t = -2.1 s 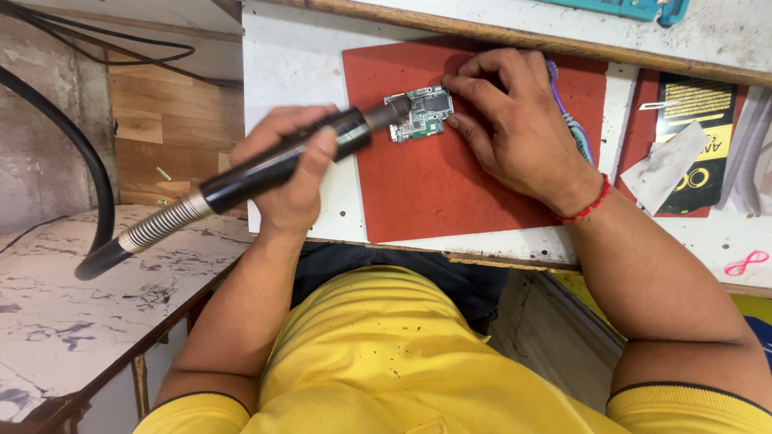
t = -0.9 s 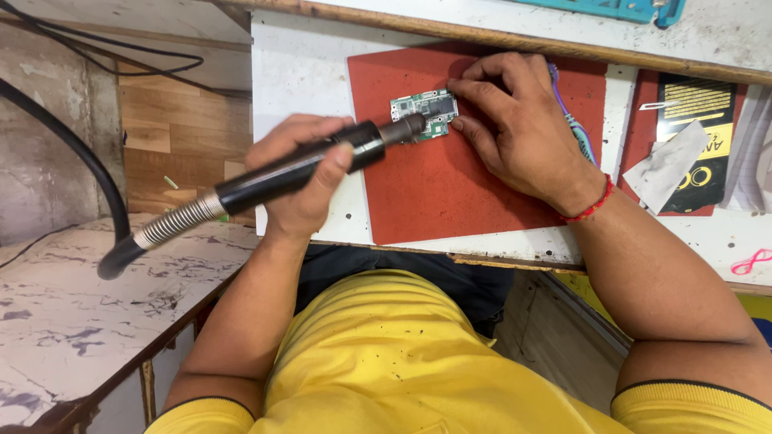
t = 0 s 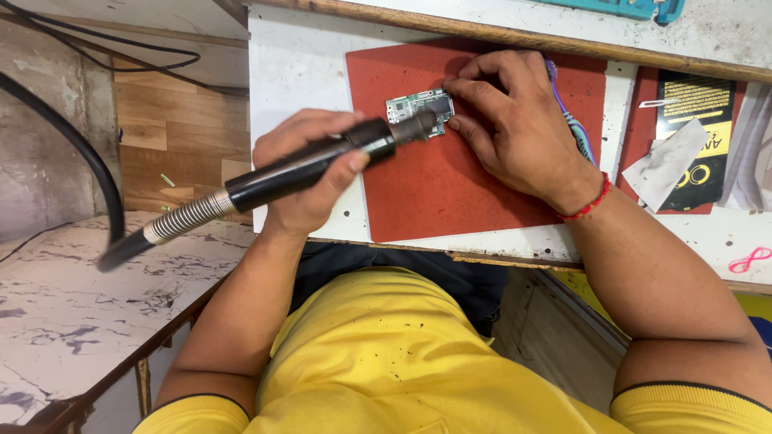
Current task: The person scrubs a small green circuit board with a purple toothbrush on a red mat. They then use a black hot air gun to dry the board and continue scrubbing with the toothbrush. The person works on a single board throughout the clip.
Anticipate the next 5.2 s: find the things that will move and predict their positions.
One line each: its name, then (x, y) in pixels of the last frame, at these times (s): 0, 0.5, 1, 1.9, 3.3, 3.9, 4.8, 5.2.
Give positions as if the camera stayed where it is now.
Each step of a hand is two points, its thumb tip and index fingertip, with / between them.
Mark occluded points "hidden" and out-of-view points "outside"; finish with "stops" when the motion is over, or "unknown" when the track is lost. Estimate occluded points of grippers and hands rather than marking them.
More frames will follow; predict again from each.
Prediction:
black hot air gun: (306, 166) (294, 171) (284, 159) (292, 161) (302, 167) (291, 152) (286, 166) (260, 160)
left hand: (363, 158)/(354, 122) (337, 146)/(334, 124) (324, 126)/(325, 111) (335, 132)/(330, 116) (360, 155)/(350, 121) (337, 129)/(330, 104) (338, 147)/(330, 119) (302, 129)/(300, 113)
right hand: (454, 122)/(447, 84) (457, 116)/(455, 84) (452, 125)/(445, 82) (455, 117)/(454, 77) (456, 117)/(453, 82) (459, 116)/(456, 81) stops

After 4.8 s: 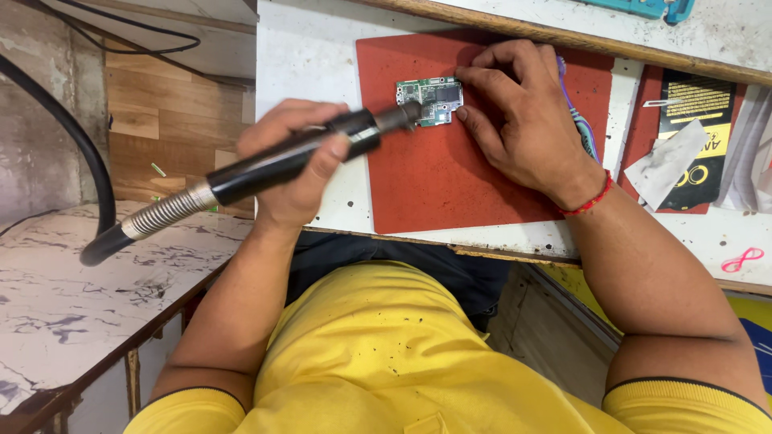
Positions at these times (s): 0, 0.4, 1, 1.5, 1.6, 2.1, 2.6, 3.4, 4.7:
black hot air gun: (291, 159) (264, 152) (292, 159) (303, 164) (298, 151) (307, 153) (309, 163) (297, 146) (312, 170)
small green circuit board: (429, 101) (431, 100) (425, 108) (425, 106) (428, 110) (431, 111) (426, 108) (430, 111) (423, 122)
left hand: (344, 141)/(336, 113) (309, 122)/(306, 105) (348, 145)/(339, 113) (362, 162)/(350, 123) (350, 134)/(338, 103) (362, 147)/(348, 109) (368, 159)/(357, 119) (348, 128)/(337, 95) (357, 158)/(359, 136)
right hand: (464, 113)/(465, 78) (466, 112)/(469, 78) (461, 118)/(461, 86) (458, 118)/(461, 84) (460, 116)/(462, 84) (468, 115)/(465, 85) (466, 117)/(462, 87) (463, 114)/(463, 84) (457, 133)/(452, 94)

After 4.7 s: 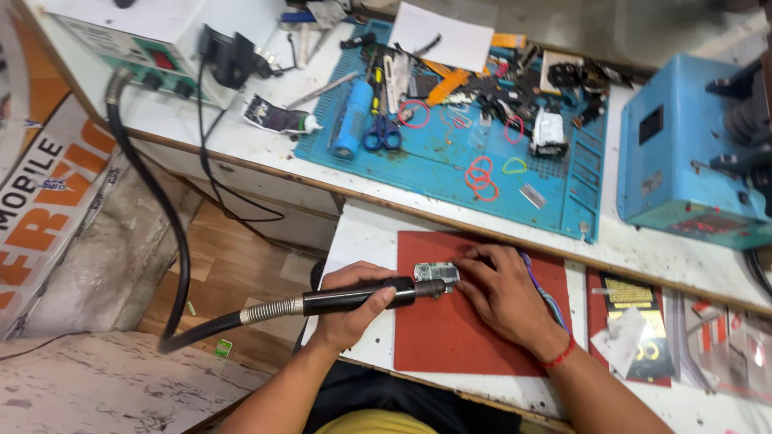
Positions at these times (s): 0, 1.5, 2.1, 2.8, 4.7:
black hot air gun: (357, 297) (351, 285) (349, 280) (354, 290) hidden
purple toothbrush: (543, 293) (543, 293) (543, 293) (543, 293) (504, 274)
left hand: (391, 292)/(393, 278) (384, 277)/(380, 262) (385, 275)/(382, 260) (389, 281)/(385, 262) unknown
right hand: (461, 285)/(458, 259) (455, 276)/(452, 253) (458, 273)/(456, 249) (458, 274)/(456, 250) (483, 263)/(491, 241)

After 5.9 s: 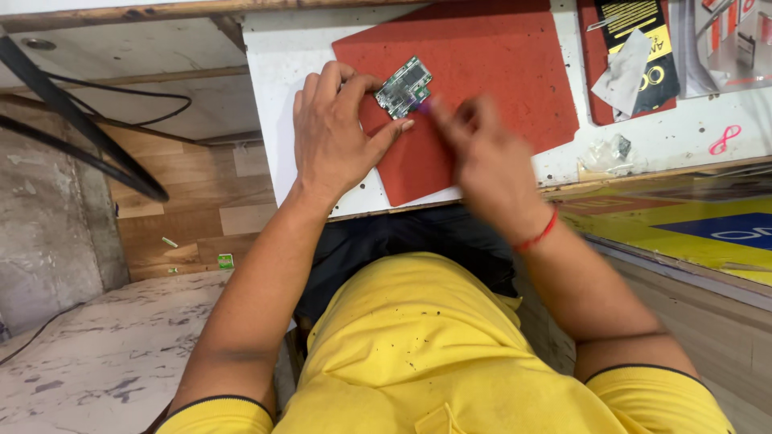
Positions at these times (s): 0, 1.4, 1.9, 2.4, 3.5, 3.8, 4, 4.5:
small green circuit board: (403, 88) (403, 97) (400, 88) (399, 87) (360, 65) stops
purple toothbrush: (434, 115) (446, 92) (436, 87) (432, 85) (433, 86) (433, 87) (413, 117) (448, 93)
left hand: (408, 127)/(378, 90) (406, 130)/(379, 94) (404, 122)/(376, 89) (403, 121)/(371, 94) (424, 173)/(409, 128) (522, 259)/(515, 183) (451, 156)/(435, 54) (531, 314)/(530, 225)
right hand: (469, 142)/(436, 97) (472, 140)/(440, 102) (469, 131)/(438, 86) (470, 121)/(431, 89) (439, 149)/(415, 122) (447, 122)/(429, 88) (439, 141)/(414, 105) (465, 132)/(452, 97)

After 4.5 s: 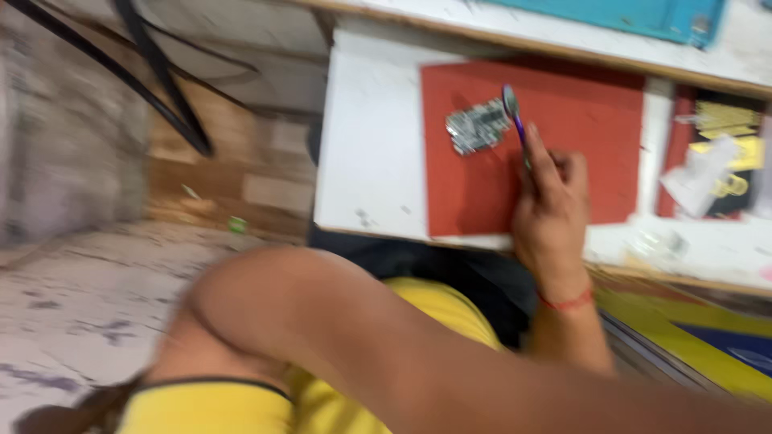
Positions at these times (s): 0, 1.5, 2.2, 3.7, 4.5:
small green circuit board: (479, 127) (472, 135) (470, 142) (475, 115) (486, 103)
purple toothbrush: (521, 133) (505, 149) (475, 162) (504, 111) (491, 119)
left hand: (584, 407)/(599, 309) (462, 163)/(443, 126) (459, 168)/(442, 130) (469, 149)/(459, 93) (466, 141)/(453, 100)
right hand: (530, 178)/(527, 140) (527, 192)/(510, 154) (524, 191)/(495, 147) (522, 172)/(492, 125) (524, 173)/(491, 127)

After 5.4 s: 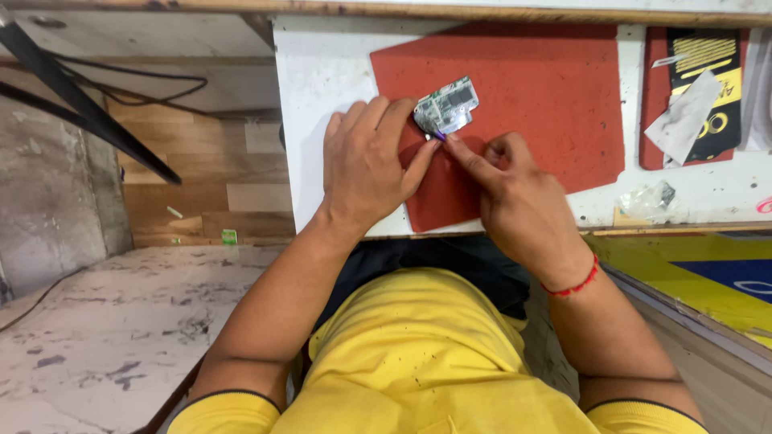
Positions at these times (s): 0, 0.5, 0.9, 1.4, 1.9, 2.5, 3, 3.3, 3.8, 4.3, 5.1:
small green circuit board: (446, 107) (446, 111) (444, 130) (445, 120) (446, 115) (449, 115) (454, 111) (455, 110) (449, 114) (445, 118) (449, 111)
purple toothbrush: (443, 137) (470, 123) (442, 155) (445, 137) (443, 137) (485, 104) (465, 120) (464, 120) (493, 120) (481, 107) (452, 133)
left hand: (434, 146)/(415, 107) (437, 144)/(416, 104) (433, 164)/(415, 128) (435, 154)/(414, 114) (433, 150)/(414, 113) (439, 146)/(421, 111) stops
right hand: (499, 173)/(460, 132) (496, 173)/(464, 132) (492, 181)/(461, 139) (495, 163)/(463, 123) (499, 172)/(465, 129) (513, 163)/(478, 121) (508, 158)/(475, 118) (510, 158)/(474, 119) (520, 172)/(488, 127) (510, 158)/(475, 122) (509, 155)/(468, 121)

